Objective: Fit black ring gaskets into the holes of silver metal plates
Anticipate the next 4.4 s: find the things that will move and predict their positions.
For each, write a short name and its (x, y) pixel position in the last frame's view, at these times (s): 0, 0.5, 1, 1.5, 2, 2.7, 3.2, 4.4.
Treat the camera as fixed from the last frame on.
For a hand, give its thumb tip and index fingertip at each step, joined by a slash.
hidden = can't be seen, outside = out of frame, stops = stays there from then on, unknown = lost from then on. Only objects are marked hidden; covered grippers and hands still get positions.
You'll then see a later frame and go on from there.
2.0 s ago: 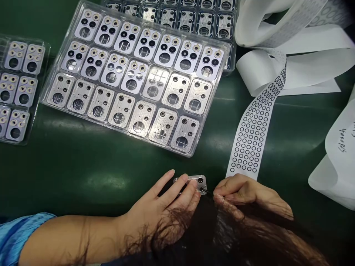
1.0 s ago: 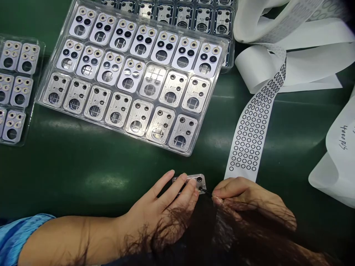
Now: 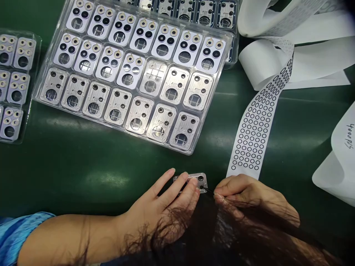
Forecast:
right hand: (216, 197)/(230, 212) (221, 198)/(233, 214) (217, 197)/(233, 214) (217, 196)/(232, 213) (219, 196)/(226, 210) (221, 193)/(221, 202) (217, 195)/(229, 213) (217, 197)/(227, 213)

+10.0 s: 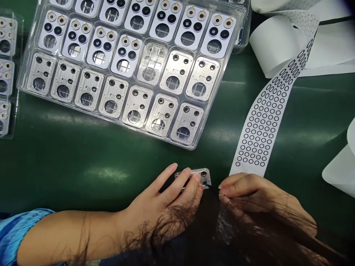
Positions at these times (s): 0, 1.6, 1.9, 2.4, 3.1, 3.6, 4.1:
right hand: (224, 198)/(231, 215) (233, 199)/(238, 219) (223, 198)/(230, 214) (221, 198)/(231, 215) (224, 199)/(233, 216) (223, 195)/(234, 214) (222, 195)/(230, 211)

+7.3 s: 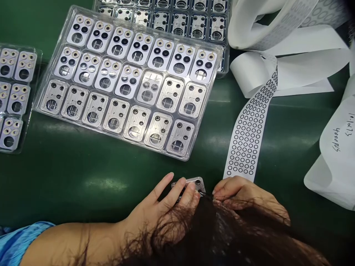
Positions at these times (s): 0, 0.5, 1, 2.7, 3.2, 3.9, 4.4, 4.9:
silver metal plate with holes: (190, 188) (191, 188) (191, 188) (190, 188) (190, 186) (191, 185) (190, 179) (181, 170)
black tweezers: hidden (210, 198) hidden hidden hidden (235, 195) (271, 224) (276, 221)
left hand: (186, 213)/(195, 196) (185, 213)/(196, 197) (187, 215)/(198, 196) (187, 213)/(198, 195) (190, 213)/(197, 194) (194, 214)/(195, 194) (189, 191)/(190, 176) (180, 190)/(179, 176)

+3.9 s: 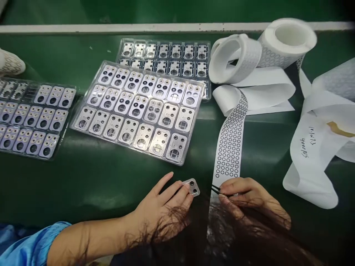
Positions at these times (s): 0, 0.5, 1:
silver metal plate with holes: (189, 188) (187, 183) (180, 176)
black tweezers: (221, 192) (241, 208) (245, 206)
left hand: (191, 214)/(192, 196) (187, 193)/(187, 180) (180, 194)/(179, 182)
right hand: (221, 195)/(230, 206) (241, 214)/(249, 222) (243, 208)/(250, 220)

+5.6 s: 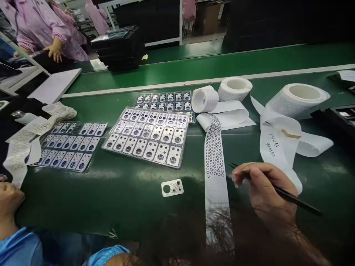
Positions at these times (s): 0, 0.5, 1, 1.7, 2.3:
black tweezers: (276, 189) (256, 174) (238, 175) (234, 173) (236, 175)
right hand: (249, 169)/(241, 174) (249, 159)/(233, 171) (214, 172)/(224, 177) (214, 170)/(222, 179) (215, 174)/(224, 180)

